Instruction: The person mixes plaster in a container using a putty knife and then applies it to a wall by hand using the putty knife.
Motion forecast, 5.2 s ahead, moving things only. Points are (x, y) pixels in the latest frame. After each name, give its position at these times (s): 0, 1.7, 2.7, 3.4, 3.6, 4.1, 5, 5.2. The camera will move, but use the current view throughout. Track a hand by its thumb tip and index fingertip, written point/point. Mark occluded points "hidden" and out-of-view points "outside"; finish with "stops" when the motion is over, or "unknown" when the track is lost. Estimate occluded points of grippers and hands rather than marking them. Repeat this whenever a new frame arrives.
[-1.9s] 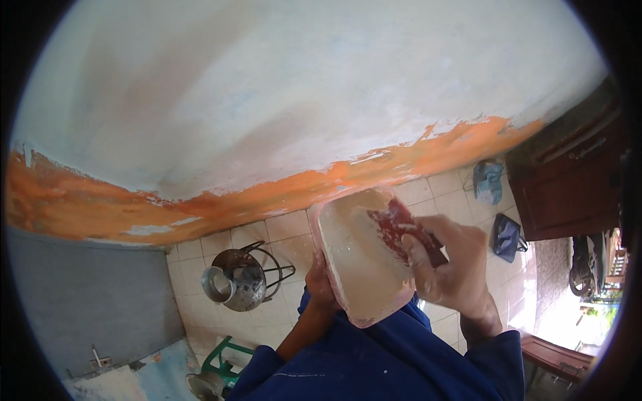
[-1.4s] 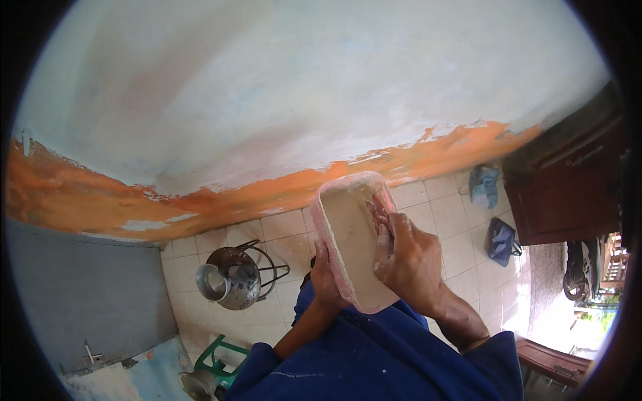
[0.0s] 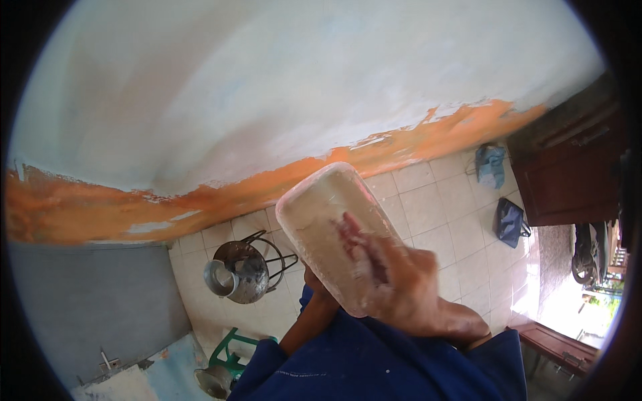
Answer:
pink plastic plaster container: (339, 237) (309, 241) (289, 279) (238, 325) (236, 336) (229, 323) (218, 305) (216, 301)
red putty knife: (359, 247) (327, 235) (278, 279) (250, 320) (245, 328) (235, 314) (222, 296) (219, 292)
clear plastic cup: (223, 276) (223, 276) (223, 276) (223, 276) (223, 276) (229, 274) (195, 291) (198, 291)
left hand: (312, 242)/(329, 218) (272, 247)/(301, 218) (252, 285)/(275, 262) (216, 329)/(228, 313) (218, 342)/(225, 327) (217, 334)/(220, 321) (207, 316)/(211, 303) (205, 312)/(209, 298)
right hand: (359, 256)/(362, 244) (337, 242)/(340, 230) (284, 282)/(284, 269) (239, 266)/(237, 261) (236, 282)/(228, 277) (241, 279)/(235, 276) (206, 296)/(194, 292) (210, 301)/(197, 296)

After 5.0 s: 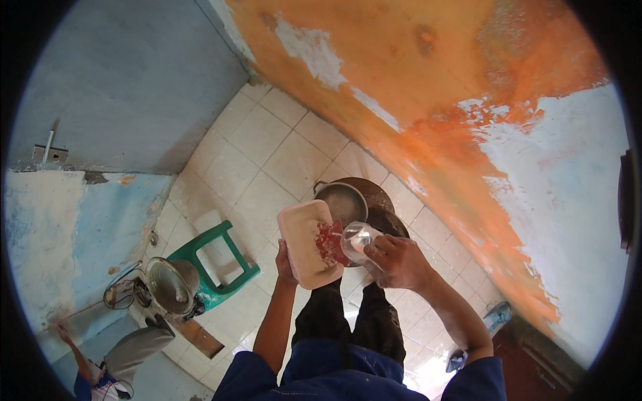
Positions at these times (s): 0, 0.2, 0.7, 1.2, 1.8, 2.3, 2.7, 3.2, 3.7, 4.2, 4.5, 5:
pink plastic plaster container: (310, 244) (320, 241) (326, 242) (327, 242) (310, 249) (306, 263) (382, 274) (491, 320) (519, 351) (536, 336) (539, 331) (537, 331)
red putty knife: (330, 242) (339, 239) (347, 238) (347, 239) (333, 250) (331, 263) (425, 299) (525, 348) (530, 370) (553, 349) (562, 337) (560, 347)
clear plastic cup: (361, 243) (368, 249) (373, 257) (373, 262) (388, 231) (348, 220) (336, 211) stops
left hand: (276, 240)/(299, 230) (286, 237)/(309, 226) (291, 238)/(316, 226) (292, 238)/(317, 225) (287, 243)/(313, 230) (272, 260)/(298, 245) (347, 262)/(379, 248) (480, 310)/(498, 305) (518, 336)/(530, 338) (538, 318)/(546, 324) (543, 313)/(548, 317) (540, 314)/(548, 317)
right hand: (371, 265)/(366, 247) (375, 278)/(365, 256) (376, 288)/(367, 266) (373, 293)/(367, 274) (382, 247)/(393, 238) (348, 226)/(354, 218) (422, 312)/(436, 304) (510, 364)/(525, 354) (520, 381)/(526, 377) (546, 357)/(547, 359) (552, 348)/(558, 344) (552, 356)/(561, 349)

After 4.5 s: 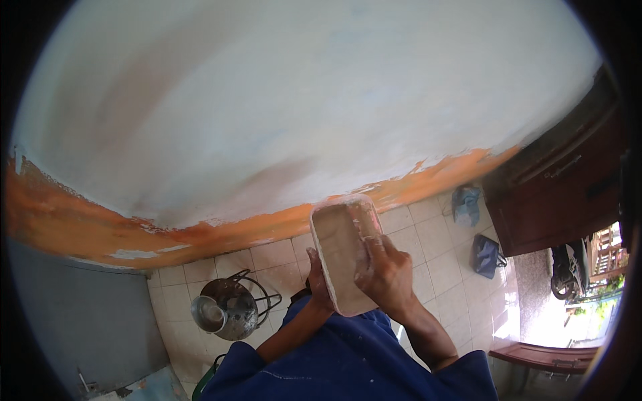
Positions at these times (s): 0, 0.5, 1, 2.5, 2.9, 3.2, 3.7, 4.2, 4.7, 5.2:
pink plastic plaster container: (347, 256) (366, 247) (365, 245) (358, 252) (360, 250) (365, 251) (359, 251) (362, 249) (356, 249) (357, 248)
red putty knife: (362, 233) (368, 246) (378, 265) (400, 238) (370, 248) (395, 234) (383, 249) (379, 248) (374, 254) (376, 255)
left hand: (306, 250)/(343, 232) (324, 246)/(354, 228) (321, 251)/(354, 235) (331, 245)/(356, 226) (320, 249)/(342, 227) (331, 248)/(361, 227) (323, 250)/(350, 232) (328, 250)/(356, 230) (325, 252)/(348, 231) (331, 251)/(351, 233)
right hand: (364, 258)/(363, 247) (382, 261)/(380, 243) (399, 278)/(397, 267) (402, 256)/(408, 250) (377, 261)/(381, 259) (398, 250)/(403, 247) (391, 260)/(395, 263) (388, 262)/(394, 257) (379, 273)/(387, 267) (380, 273)/(388, 268)

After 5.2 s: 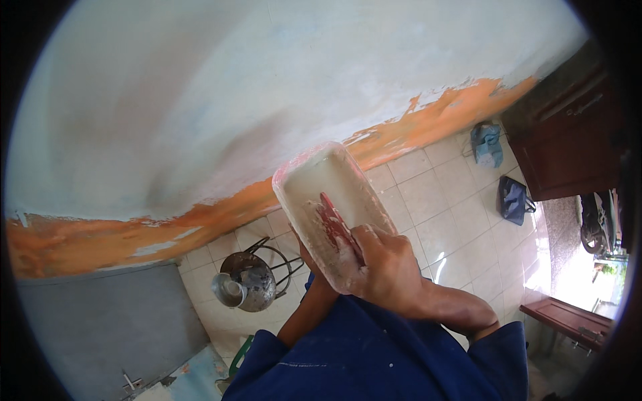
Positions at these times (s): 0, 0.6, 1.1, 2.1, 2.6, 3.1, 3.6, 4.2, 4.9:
pink plastic plaster container: (333, 213) (322, 221) (335, 216) (341, 222) stops
red putty knife: (336, 227) (337, 202) (332, 237) (354, 200) (374, 209) (368, 215) (339, 231) (367, 180) (377, 198)
left hand: (302, 220)/(325, 196) (314, 225)/(343, 203) (307, 222)/(336, 197) (301, 224)/(336, 195) (306, 226)/(337, 203) (311, 224)/(336, 196) (303, 227)/(327, 196) stops
right hand: (343, 248)/(353, 242) (352, 238)/(353, 224) (342, 259)/(350, 251) (358, 221)/(368, 222) (377, 230)/(384, 230) (375, 239)/(381, 235) (355, 245)/(356, 238) (375, 197)/(387, 199) (388, 215)/(391, 217)

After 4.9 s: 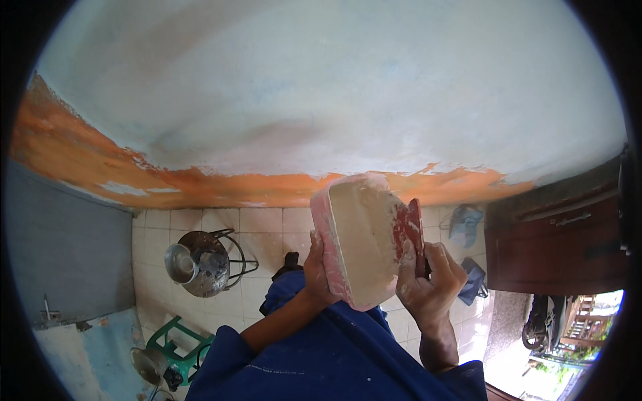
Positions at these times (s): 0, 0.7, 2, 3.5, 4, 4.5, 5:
red putty knife: (407, 233) (383, 236) (391, 229) (367, 233) (358, 254) (381, 243) (369, 253)
left hand: (311, 232)/(349, 217) (316, 233)/(352, 222) (309, 231)/(347, 219) (304, 238)/(343, 224) (301, 237)/(337, 222) unknown
right hand: (410, 249)/(414, 251) (382, 249)/(391, 255) (390, 243)/(396, 253) (365, 255)/(371, 247) (359, 267)/(367, 273) (375, 262)/(385, 268) (360, 278)/(373, 269)

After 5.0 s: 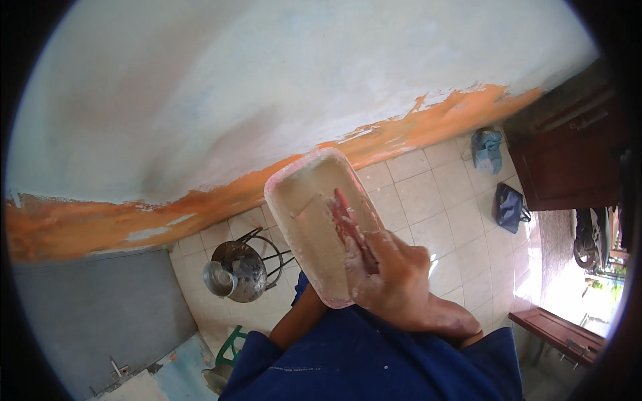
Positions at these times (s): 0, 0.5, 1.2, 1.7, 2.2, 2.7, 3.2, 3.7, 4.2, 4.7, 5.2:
pink plastic plaster container: hidden hidden hidden hidden hidden (364, 204) (374, 199) (384, 197) (389, 194) (391, 191) (394, 188)
red putty knife: (347, 229) (365, 215) (419, 195) (428, 226) (418, 215) (399, 201) (398, 199) (378, 215) (397, 217) (407, 217) (415, 211)
right hand: (345, 260)/(355, 246) (364, 243)/(378, 242) (425, 229)/(433, 225) (433, 249)/(441, 239) (424, 234)/(433, 233) (408, 222)/(418, 218) (404, 213)/(412, 214) (392, 237)/(396, 225) (404, 239)/(407, 227) (415, 239)/(420, 227) (424, 234)/(431, 227)

